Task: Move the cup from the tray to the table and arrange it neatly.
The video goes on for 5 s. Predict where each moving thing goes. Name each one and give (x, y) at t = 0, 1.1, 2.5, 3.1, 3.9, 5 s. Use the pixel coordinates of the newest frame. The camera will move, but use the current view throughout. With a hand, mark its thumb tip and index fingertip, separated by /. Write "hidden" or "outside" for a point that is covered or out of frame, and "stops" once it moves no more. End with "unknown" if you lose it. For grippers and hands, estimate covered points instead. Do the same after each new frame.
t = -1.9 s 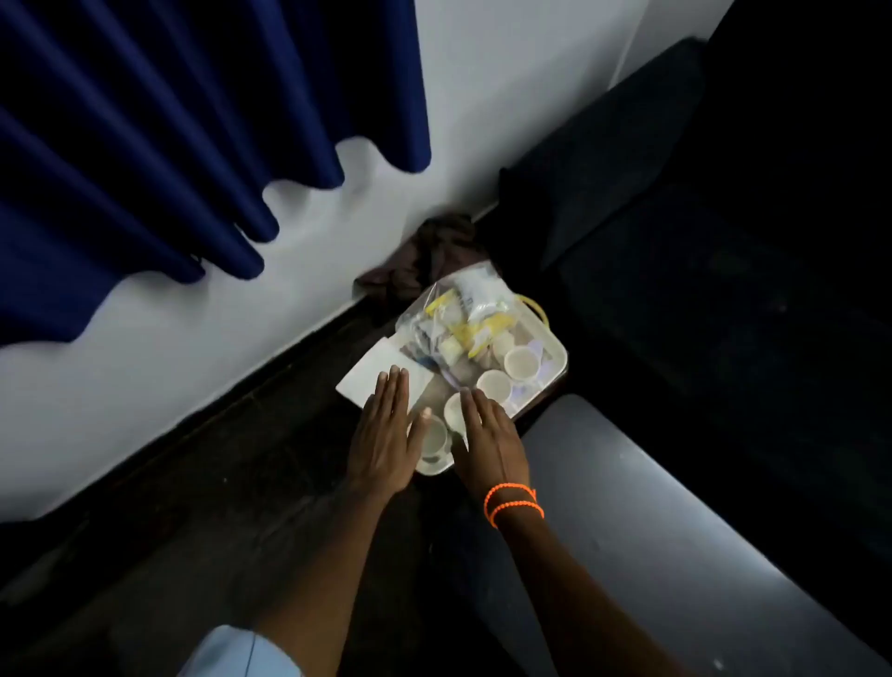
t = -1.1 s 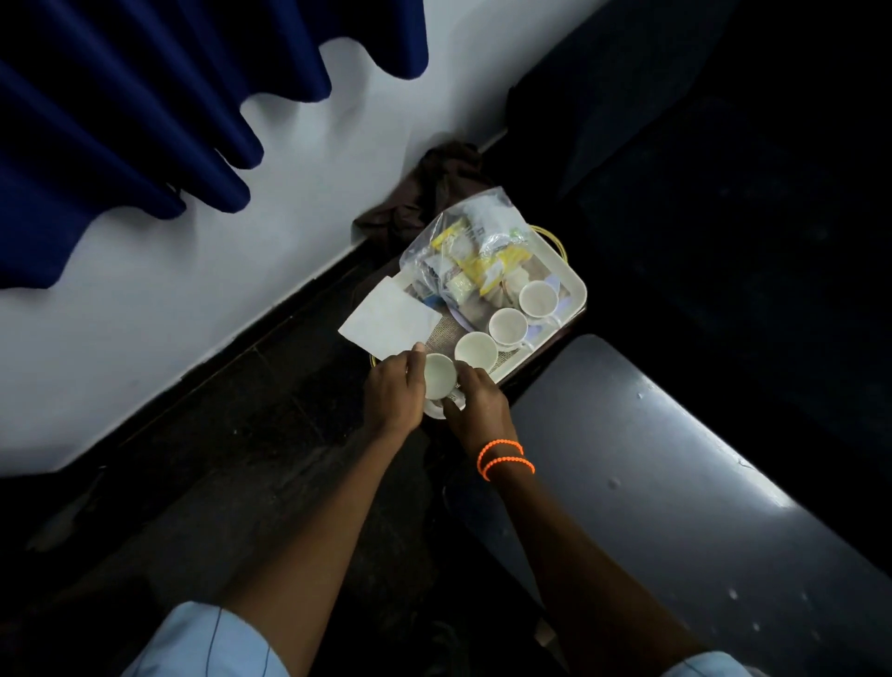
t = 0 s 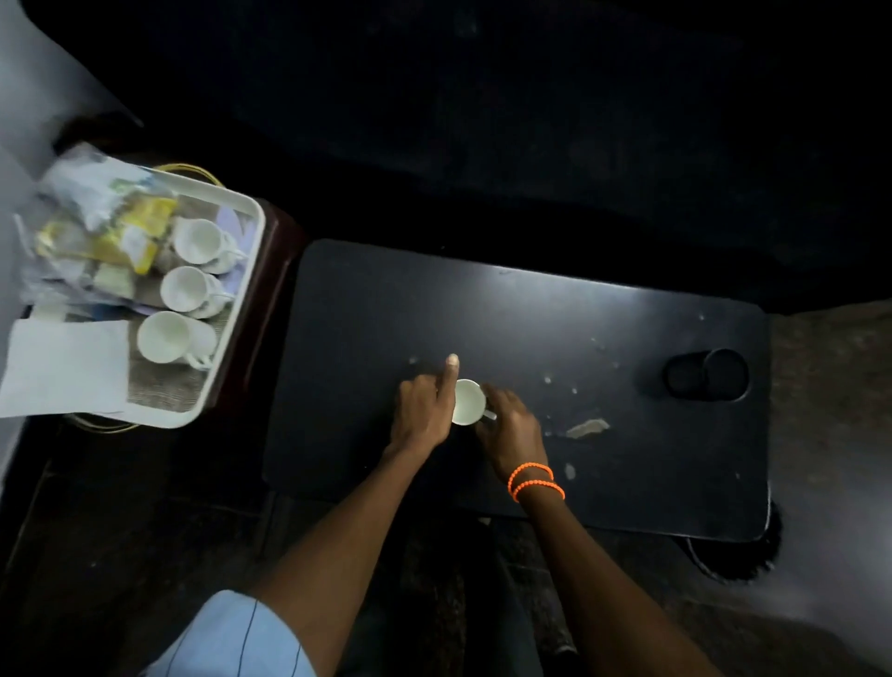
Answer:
white mug: (467, 402) (484, 414) stops
white mug: (171, 339) (161, 336) (437, 343) (482, 369) stops
small white cup: (190, 290) (190, 290) (190, 290) (190, 290) (179, 285) (342, 314)
left hand: (456, 356)/(453, 400) (135, 333)/(187, 339) (409, 316)/(431, 348) (460, 345)/(466, 363) (176, 277)/(213, 300) (288, 294)/(324, 302)
right hand: (481, 426)/(482, 391) (222, 372)/(222, 333) (432, 370)/(441, 324) (473, 385)/(487, 359) (260, 312)/(276, 291) (368, 284)/(354, 300)

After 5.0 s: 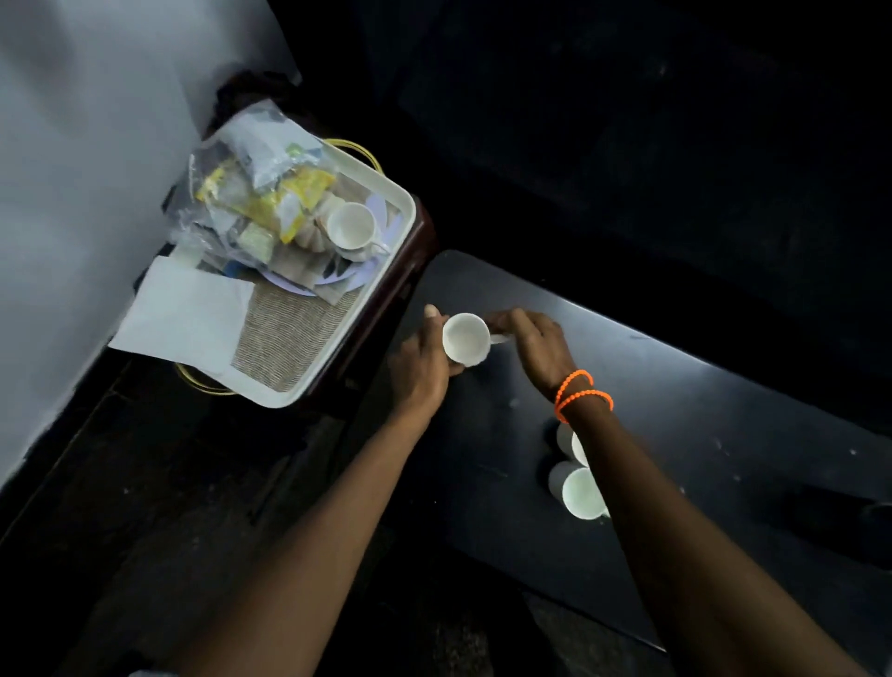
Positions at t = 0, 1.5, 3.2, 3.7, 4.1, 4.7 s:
white mug: (580, 490) (580, 490) (580, 490) (580, 490) (576, 493) (534, 506)
small white cup: (467, 339) hidden (543, 428) stops
small white cup: (353, 228) (353, 228) (558, 387) stops
left hand: (428, 307)/(455, 322) (386, 251)/(394, 252) (542, 350)/(534, 358) (519, 421)/(510, 422) (546, 458)/(560, 469) (520, 456)/(538, 472)
right hand: (513, 319)/(489, 330) (435, 267)/(430, 283) (594, 407)/(571, 380) (657, 480)/(645, 456) (615, 514)/(610, 496) (580, 525)/(560, 502)

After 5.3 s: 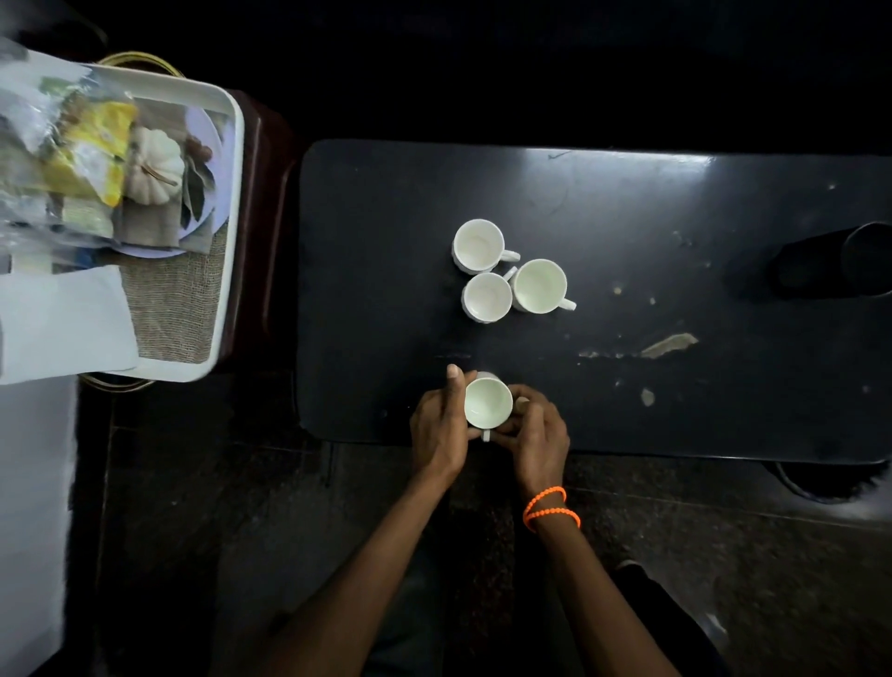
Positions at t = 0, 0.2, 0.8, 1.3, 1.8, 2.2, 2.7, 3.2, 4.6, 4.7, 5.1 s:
white mug: (539, 286) (539, 286) (543, 284) (566, 322) (611, 400) stops
small white cup: (486, 297) (486, 297) (486, 297) (486, 297) (486, 297) (486, 297) (486, 297) (507, 292) (605, 287) (608, 279) (608, 279)
left hand: (450, 364)/(476, 370) (445, 367)/(470, 372) (523, 275)/(509, 271) (543, 303)/(546, 312) (590, 382)/(595, 383) (582, 389)/(588, 384) (589, 345)/(585, 347) (484, 263)/(499, 273) (555, 222)/(569, 257) (507, 197)/(526, 222) (474, 186)/(487, 215)
right hand: (527, 407)/(502, 393) (525, 405)/(504, 391) (574, 250)/(551, 250) (609, 299)/(571, 302) (648, 401)/(623, 389) (650, 412)/(624, 393) (665, 368)/(646, 347) (545, 293)/(520, 294) (641, 262)/(630, 257) (590, 262)/(577, 275) (501, 254)/(488, 263)

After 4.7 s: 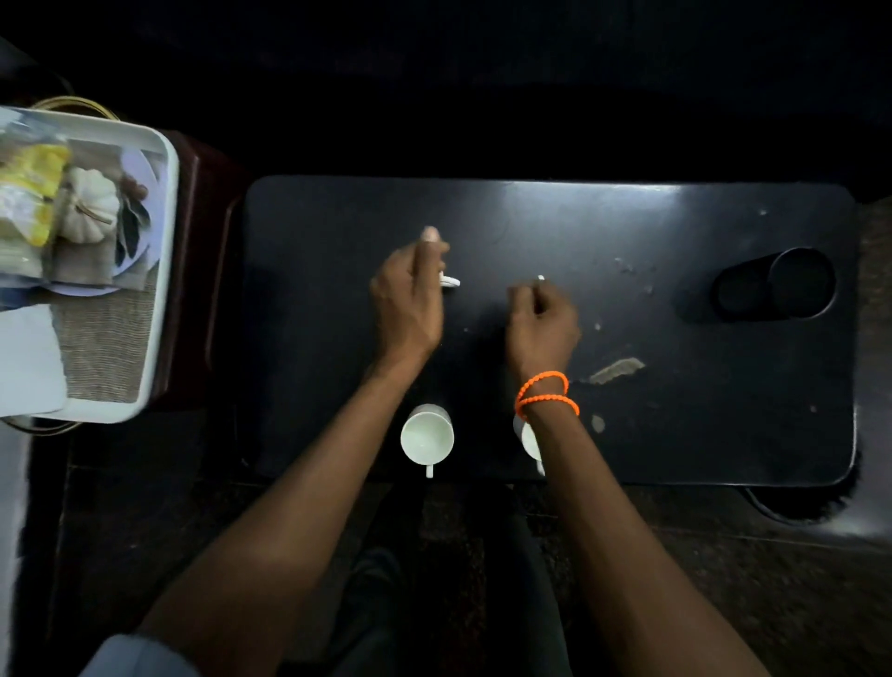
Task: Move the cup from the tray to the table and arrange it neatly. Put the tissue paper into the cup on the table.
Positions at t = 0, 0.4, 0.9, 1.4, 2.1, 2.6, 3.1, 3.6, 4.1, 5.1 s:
white mug: (527, 436) (527, 436) (527, 436) (527, 436) (527, 436) (529, 430) (530, 431) (552, 431) stops
small white cup: (541, 286) (541, 286) (541, 286) (541, 286) (541, 323) stops
small white cup: (445, 279) (416, 272) (416, 310) stops
white tissue paper: (31, 360) (31, 360) (31, 360) (31, 360) (31, 360) (31, 360) (31, 360) (31, 360) (31, 360) (65, 314)
left hand: (427, 233)/(454, 255) (404, 221)/(424, 248) (387, 270)/(413, 300) (409, 293)/(408, 302) (436, 348)/(386, 295) (462, 444)/(422, 379) (455, 440)/(405, 380) (388, 385)/(348, 359) (116, 322)/(99, 314) outside
right hand: (522, 293)/(509, 306) (434, 287)/(426, 295) (446, 288)/(416, 292) (451, 296)/(443, 299) (510, 326)/(569, 302) (502, 430)/(544, 399) (510, 440)/(551, 400) (443, 380)/(494, 333) (145, 304)/(145, 260) (23, 319)/(48, 314)

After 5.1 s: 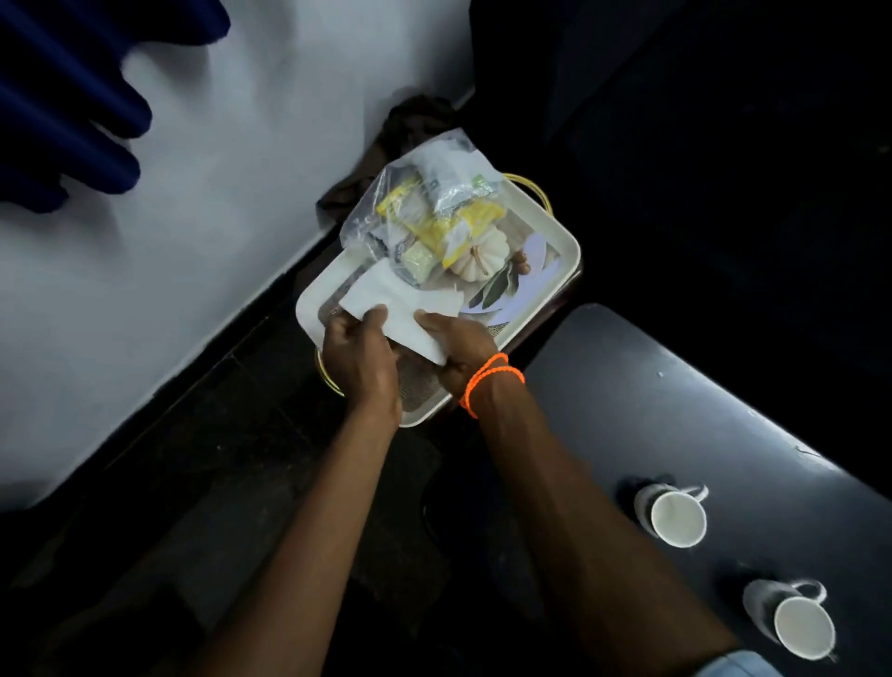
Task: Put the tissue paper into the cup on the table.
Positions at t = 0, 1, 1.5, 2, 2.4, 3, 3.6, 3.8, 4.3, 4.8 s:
white tissue paper: (401, 307) outside outside outside outside outside outside outside outside outside
left hand: (379, 307)/(371, 298) outside outside outside outside outside outside outside outside (804, 448)/(803, 461)
right hand: (413, 318)/(413, 314) outside outside outside outside outside outside outside outside outside

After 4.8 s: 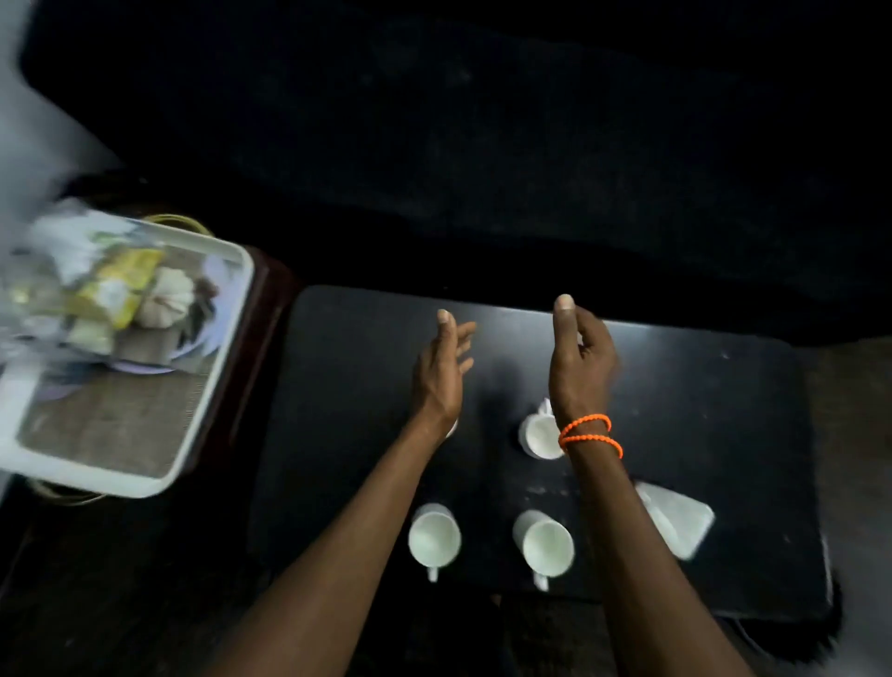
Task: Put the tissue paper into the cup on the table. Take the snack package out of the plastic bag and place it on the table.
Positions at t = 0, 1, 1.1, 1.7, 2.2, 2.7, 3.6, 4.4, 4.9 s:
clear plastic zip bag: (77, 279) (24, 266) (21, 267) (86, 257) (191, 317) (261, 353) (250, 351) (216, 364) (228, 354)
yellow snack packet: (117, 286) (117, 286) (117, 286) (163, 252) (266, 295) (311, 323) (286, 345) (235, 250) (404, 328)
left hand: (441, 318)/(470, 325) outside (6, 284)/(23, 306) (143, 330)/(159, 313) (189, 312)/(208, 311) (287, 347)/(303, 347) (224, 362)/(224, 348) (172, 355)/(175, 349) (188, 353)/(188, 345)
right hand: (564, 301)/(547, 309) (66, 310)/(82, 276) (84, 324)/(95, 288) (137, 283)/(167, 292) (241, 327)/(261, 321) (287, 339)/(324, 336) (280, 341)/(273, 334) (278, 289)/(263, 270) (415, 336)/(429, 329)

